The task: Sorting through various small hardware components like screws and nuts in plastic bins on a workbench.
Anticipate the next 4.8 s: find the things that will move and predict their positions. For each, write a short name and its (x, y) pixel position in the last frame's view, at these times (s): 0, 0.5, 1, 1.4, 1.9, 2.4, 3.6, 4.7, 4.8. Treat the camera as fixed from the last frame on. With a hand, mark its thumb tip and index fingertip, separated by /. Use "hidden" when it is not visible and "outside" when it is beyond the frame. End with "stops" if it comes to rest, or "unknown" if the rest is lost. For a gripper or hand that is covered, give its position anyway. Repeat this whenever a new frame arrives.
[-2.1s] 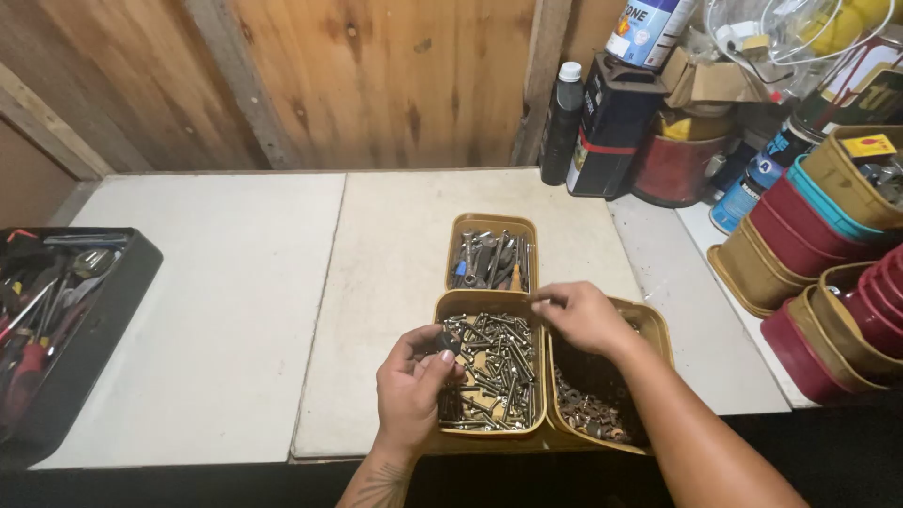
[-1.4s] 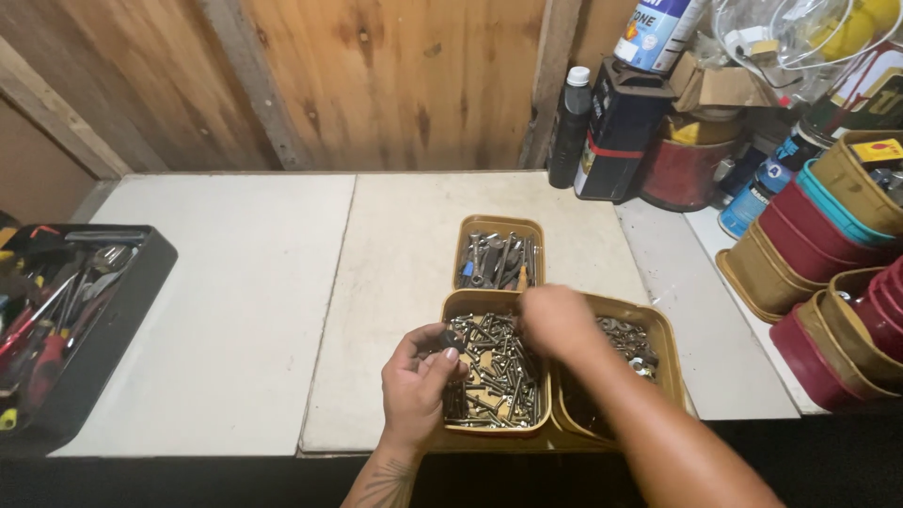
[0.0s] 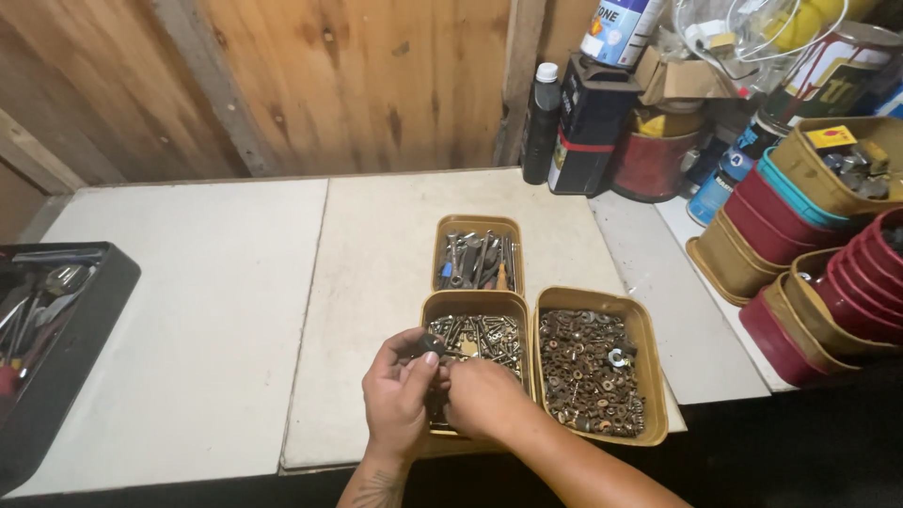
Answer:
small round black rubber part: (430, 344) (427, 346) (427, 345) (427, 347) (447, 345) hidden (582, 366) (580, 373) (576, 374)
left hand: (433, 356)/(422, 334) (428, 355)/(419, 336) (426, 356)/(421, 335) (426, 357)/(418, 335) (457, 361)/(448, 334) (555, 336)/(549, 311) (483, 302)/(481, 311) (506, 368)/(514, 346) (519, 376)/(530, 356)
right hand: (452, 398)/(452, 389) (434, 406)/(447, 386) (530, 384)/(519, 366) (463, 371)/(476, 382) (502, 342)/(494, 328) (550, 311)/(527, 324) (594, 344)/(562, 358) (592, 353)/(558, 361) (586, 357)/(554, 361)

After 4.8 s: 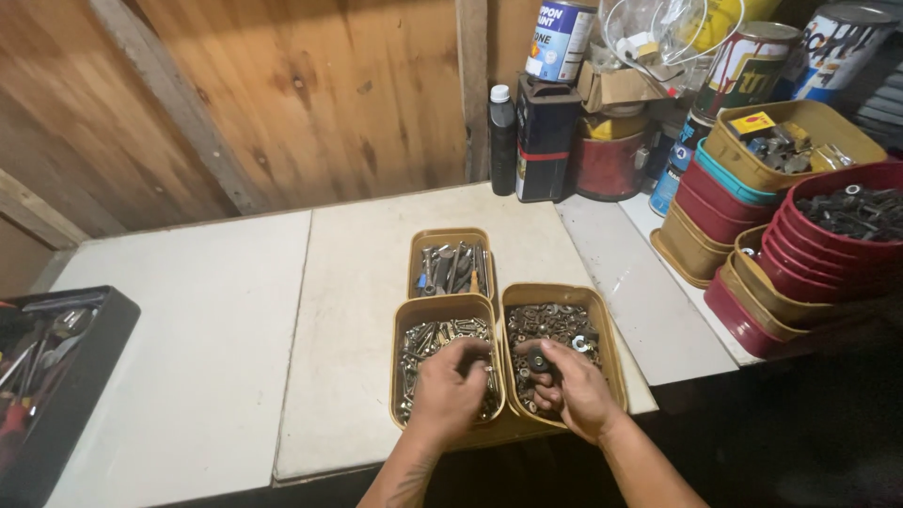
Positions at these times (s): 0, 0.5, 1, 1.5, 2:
small round black rubber part: (538, 361) (518, 373) stops
left hand: (481, 367)/(492, 348) (516, 378)/(510, 372) (515, 383)/(523, 354) (510, 378)/(514, 360) (506, 373)/(509, 362)
right hand: (545, 344)/(517, 352) (532, 359)/(500, 368) (526, 369)/(509, 370) (531, 374)/(515, 377) (523, 380)/(520, 381)

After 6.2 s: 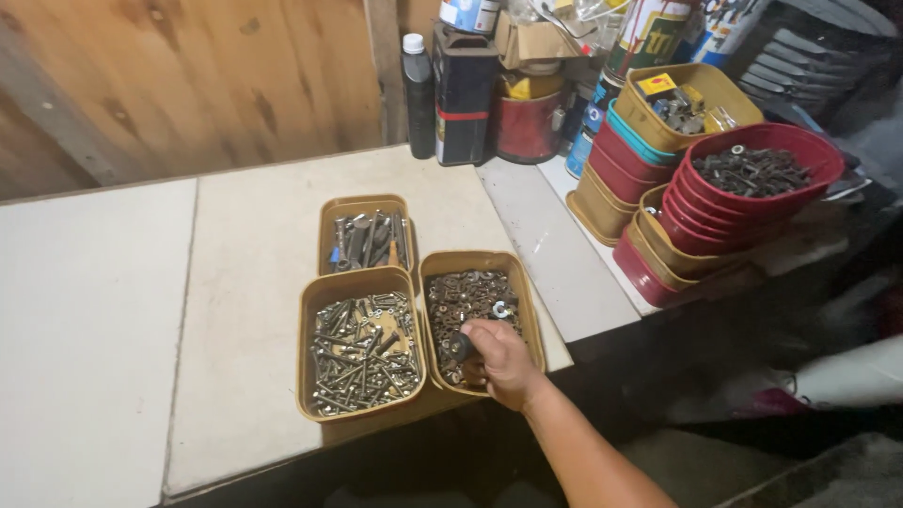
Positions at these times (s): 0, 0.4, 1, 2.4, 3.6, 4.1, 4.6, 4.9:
small round black rubber part: (460, 344) (462, 336) (466, 331) (446, 339) (441, 340) (442, 346) (453, 351) (443, 345)
right hand: (463, 328)/(471, 348) (470, 319)/(468, 330) (473, 315)/(478, 333) (457, 331)/(447, 346) (454, 342)/(438, 340) (455, 341)/(439, 340) (463, 340)/(455, 358) (461, 330)/(454, 360)

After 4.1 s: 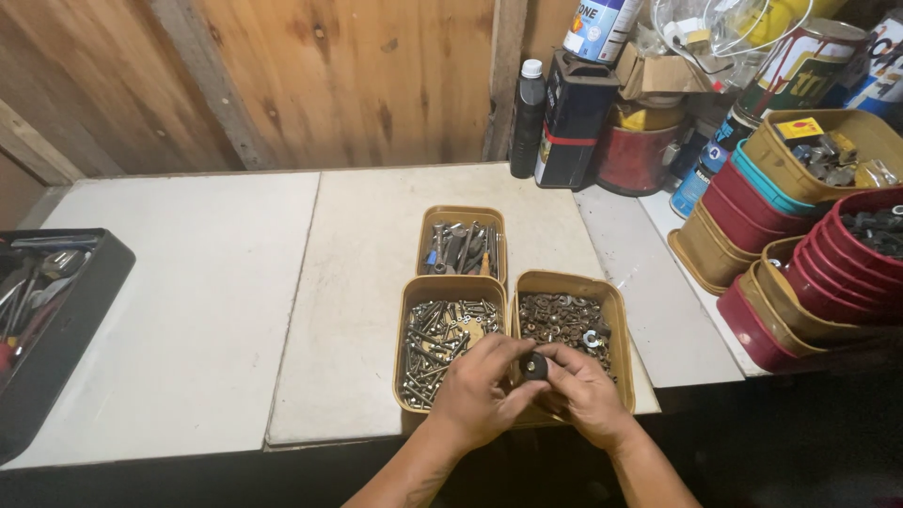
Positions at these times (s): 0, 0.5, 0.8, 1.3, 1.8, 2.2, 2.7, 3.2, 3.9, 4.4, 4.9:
left hand: (541, 384)/(532, 342) (538, 382)/(545, 362) (532, 376)/(526, 364) (529, 372)/(525, 357) (522, 370)/(520, 362) (528, 371)/(524, 356) (518, 367)/(517, 365) (521, 366)/(519, 366) (522, 362)/(524, 345) (538, 377)/(528, 357) (544, 378)/(535, 367)
right hand: (543, 364)/(526, 360) (551, 365)/(541, 380) (553, 355)/(541, 382) (539, 364)/(523, 368) (535, 369)/(519, 366) (533, 365)/(525, 368) (529, 372)/(516, 370) (533, 370)/(518, 371) (530, 367)/(521, 353) (535, 372)/(526, 363) (543, 371)/(534, 377)

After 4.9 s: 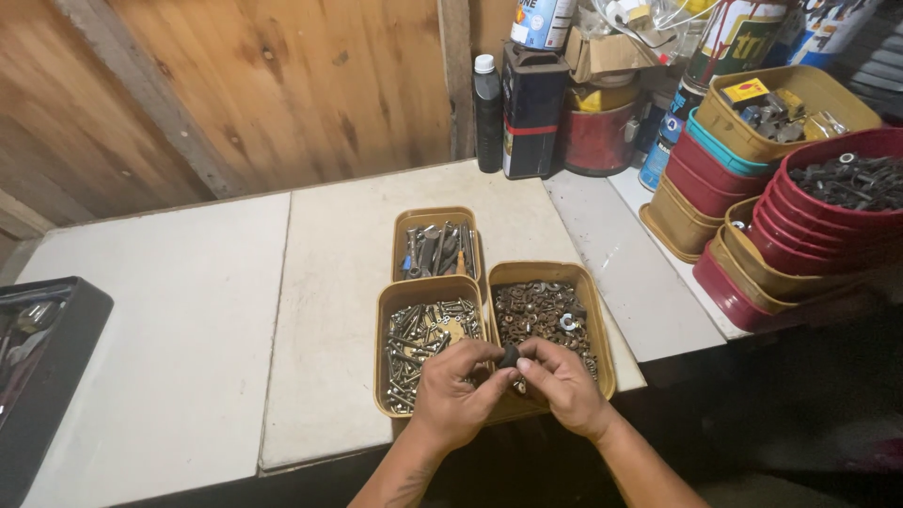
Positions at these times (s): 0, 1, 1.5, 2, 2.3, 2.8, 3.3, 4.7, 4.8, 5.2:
small round black rubber part: (508, 357) (512, 351) (512, 359) (510, 363) (489, 344) (486, 344) (476, 335) (507, 377) stops
small metal bolt: hidden (512, 348) (511, 356) (509, 362) (489, 344) (492, 346) (469, 342) hidden hidden hidden
left hand: (515, 371)/(506, 361) (513, 368)/(504, 343) (517, 376)/(504, 342) (514, 376)/(503, 347) (492, 363)/(496, 332) (483, 354)/(490, 332) (484, 355)/(475, 322) (517, 391)/(502, 367) (516, 393)/(500, 369) (514, 394)/(498, 376)
right hand: (519, 364)/(512, 371) (518, 361)/(507, 356) (516, 365)/(506, 355) (517, 366)/(509, 360) (539, 351)/(531, 351) (536, 345)/(521, 336) (536, 337)/(525, 322) (522, 373)/(515, 382) stops

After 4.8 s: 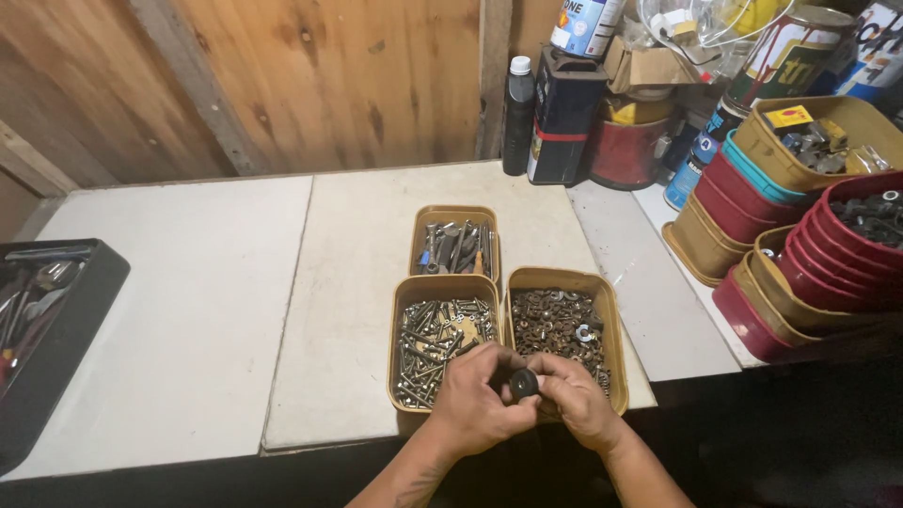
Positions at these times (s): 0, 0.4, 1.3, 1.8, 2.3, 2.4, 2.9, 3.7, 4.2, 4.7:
left hand: (532, 399)/(517, 373) (530, 400)/(514, 380) (527, 391)/(520, 365) (531, 389)/(521, 365) (535, 390)/(522, 359) (536, 386)/(525, 359) (538, 392)/(526, 366) (521, 367)/(520, 349) (432, 320)/(459, 330) (443, 337)/(429, 308)
right hand: (534, 382)/(530, 390) (532, 383)/(529, 391) (533, 377)/(533, 385) (533, 375)/(533, 386) (534, 374)/(531, 382) (536, 372)/(531, 377) (539, 372)/(534, 376) (541, 367)/(536, 373) (537, 381)/(541, 392) (536, 382)/(538, 391)

